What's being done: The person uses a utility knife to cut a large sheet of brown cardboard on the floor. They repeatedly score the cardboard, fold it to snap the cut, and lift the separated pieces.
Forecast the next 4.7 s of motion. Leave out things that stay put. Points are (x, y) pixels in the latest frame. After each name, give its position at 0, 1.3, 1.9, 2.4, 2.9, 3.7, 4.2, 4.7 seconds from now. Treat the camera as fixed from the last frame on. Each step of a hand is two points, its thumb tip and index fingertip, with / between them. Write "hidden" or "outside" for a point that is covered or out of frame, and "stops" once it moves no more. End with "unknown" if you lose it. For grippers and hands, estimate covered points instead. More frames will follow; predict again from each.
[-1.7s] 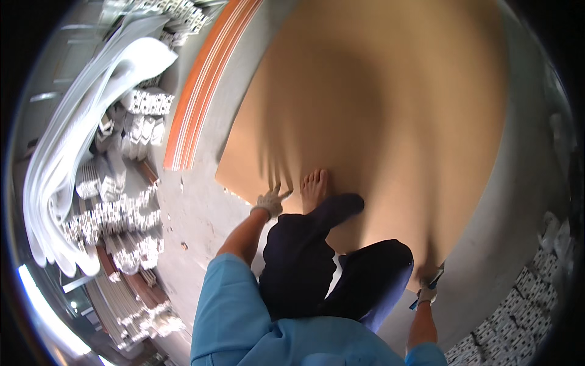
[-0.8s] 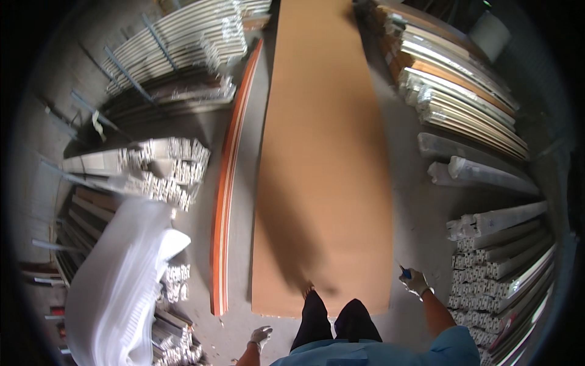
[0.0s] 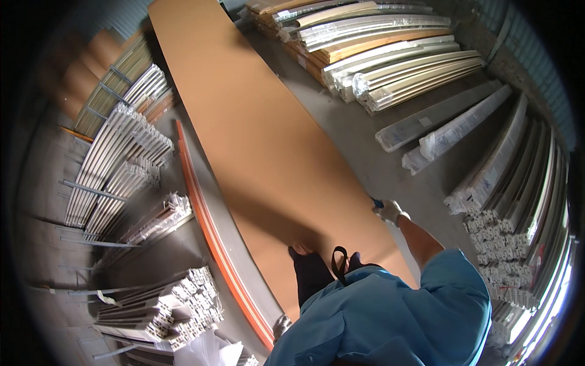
blue utility knife: (378, 204) (302, 83) (287, 85) (276, 62) (256, 64) (268, 61) (267, 57) (270, 55)
large brown cardboard sheet: (265, 146) (265, 146) (265, 146) (265, 146) (265, 146) (265, 146) (233, 92) (237, 85)
left hand: (286, 315)/(285, 311) (222, 167)/(225, 172) (204, 101)/(205, 103) (206, 96)/(207, 100) (197, 88)/(199, 91) (186, 124)/(185, 129) stops
right hand: (373, 210)/(378, 209) (298, 85)/(302, 87) (282, 87)/(286, 90) (271, 62)/(275, 65) (252, 64)/(256, 66) (264, 62)/(268, 63) (264, 57)/(267, 58) (268, 56)/(270, 57)

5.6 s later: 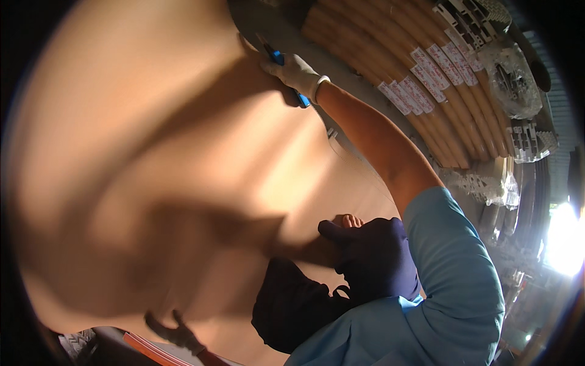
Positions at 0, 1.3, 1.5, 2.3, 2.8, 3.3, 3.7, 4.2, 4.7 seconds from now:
blue utility knife: (280, 62) (306, 140) (314, 129) (344, 99) (298, 106) (211, 217) (199, 323) (192, 334) (220, 299)
large brown cardboard sheet: (155, 165) (202, 173) stops
left hand: (175, 306)/(151, 306) (282, 255)/(247, 240) (289, 251)/(255, 233) (285, 240)/(265, 230) (204, 303)/(193, 320) (197, 322)/(191, 330) (198, 326)/(189, 330) stops
right hand: (260, 66)/(271, 70) (306, 149)/(308, 143) (311, 140)/(310, 136) (333, 107)/(327, 94) (294, 117)/(297, 114) (213, 227)/(203, 216) (206, 318)/(194, 319) (198, 325)/(192, 327) (230, 289)/(217, 296)

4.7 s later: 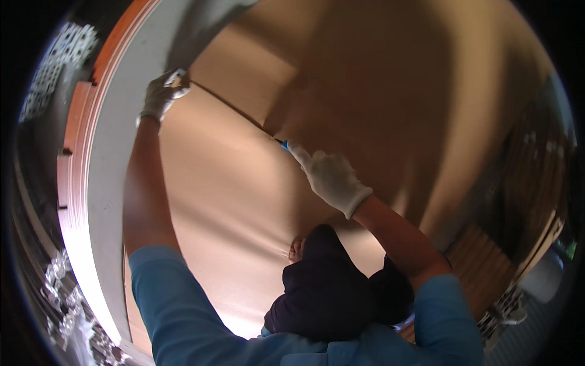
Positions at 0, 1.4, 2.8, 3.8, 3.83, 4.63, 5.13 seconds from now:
blue utility knife: (286, 145) (405, 250) (466, 208) (469, 209) (470, 208) (466, 207) (466, 206)
large brown cardboard sheet: (366, 110) (366, 110) (374, 87) (373, 81) (373, 80) (370, 73) (381, 73)
long silver metal straightedge: hidden hidden (428, 233) (444, 239) (445, 235) (398, 227) (450, 262)
left hand: (186, 86)/(184, 73) (347, 203)/(354, 178) (356, 199)/(360, 187) (355, 178)/(359, 175) (352, 176)/(357, 172) (339, 199)/(348, 193) (335, 195)/(346, 186)
right hand: (313, 168)/(294, 143) (412, 262)/(407, 250) (459, 206)/(452, 208) (461, 208)/(455, 211) (461, 208)/(455, 211) stops

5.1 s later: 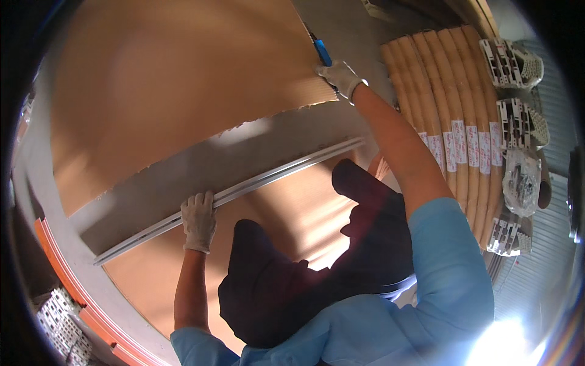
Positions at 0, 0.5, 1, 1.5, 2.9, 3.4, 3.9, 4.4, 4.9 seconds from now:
blue utility knife: (323, 54) (329, 55) (335, 53) (331, 57) (505, 133) hidden hidden hidden hidden
large brown cardboard sheet: (178, 78) (166, 103) (162, 98) (174, 79) outside hidden hidden hidden hidden
long silver metal straightedge: (229, 194) (192, 221) (182, 227) outside outside outside outside outside hidden
left hand: (213, 207)/(210, 194) (213, 214)/(214, 200) (214, 215)/(213, 199) (116, 170)/(125, 157) outside/(153, 310) unknown
right hand: (313, 66)/(320, 73) (320, 67)/(323, 72) (326, 67)/(332, 72) (324, 68)/(330, 78) (498, 118)/(469, 123) unknown

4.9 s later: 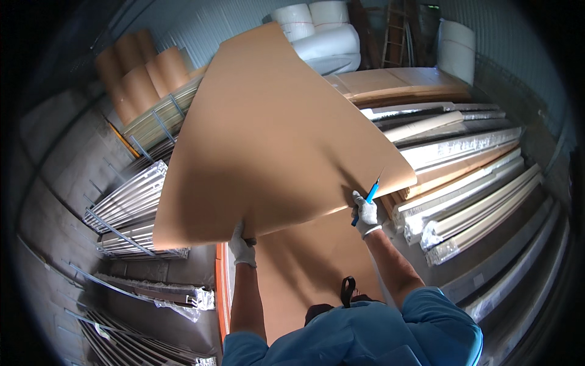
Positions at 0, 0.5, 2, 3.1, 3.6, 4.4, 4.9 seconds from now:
blue utility knife: (371, 194) (408, 315) hidden hidden hidden hidden hidden
large brown cardboard sheet: (274, 142) (273, 264) hidden hidden hidden outside outside
left hand: (240, 221)/(241, 220) (262, 348)/(263, 344) unknown
right hand: (354, 193)/(359, 202) (390, 314)/(393, 321) unknown

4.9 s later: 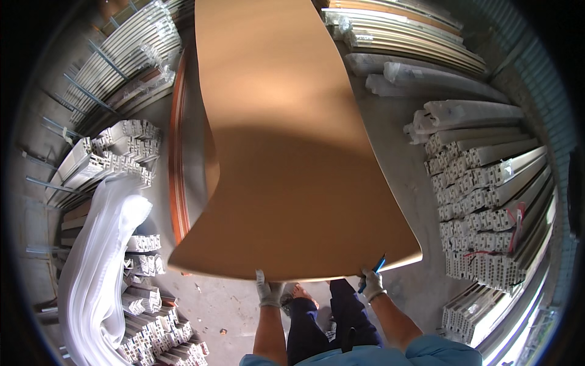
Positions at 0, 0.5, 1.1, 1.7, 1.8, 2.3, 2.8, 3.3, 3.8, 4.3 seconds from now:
blue utility knife: (378, 267) (363, 229) (366, 198) (366, 204) (365, 208) (371, 209) (363, 214) (361, 217) (361, 218) (361, 221)
large brown cardboard sheet: (288, 146) (273, 167) (276, 181) (281, 165) (280, 165) (276, 189) (286, 199) (287, 191) (282, 171) (281, 165)
left hand: (259, 270)/(265, 262) (266, 250)/(263, 240) (254, 249)/(255, 247) (253, 241)/(255, 239) (255, 244)/(259, 243) (251, 250)/(250, 252) (250, 256)/(253, 257) (250, 258)/(254, 260) (253, 260)/(254, 266) (272, 256)/(254, 250)
right hand: (363, 267)/(363, 270) (350, 230)/(351, 234) (360, 202)/(364, 204) (360, 207)/(362, 212) (360, 212)/(363, 215) (365, 213)/(367, 214) (361, 220)/(367, 218) (360, 222)/(365, 220) stops

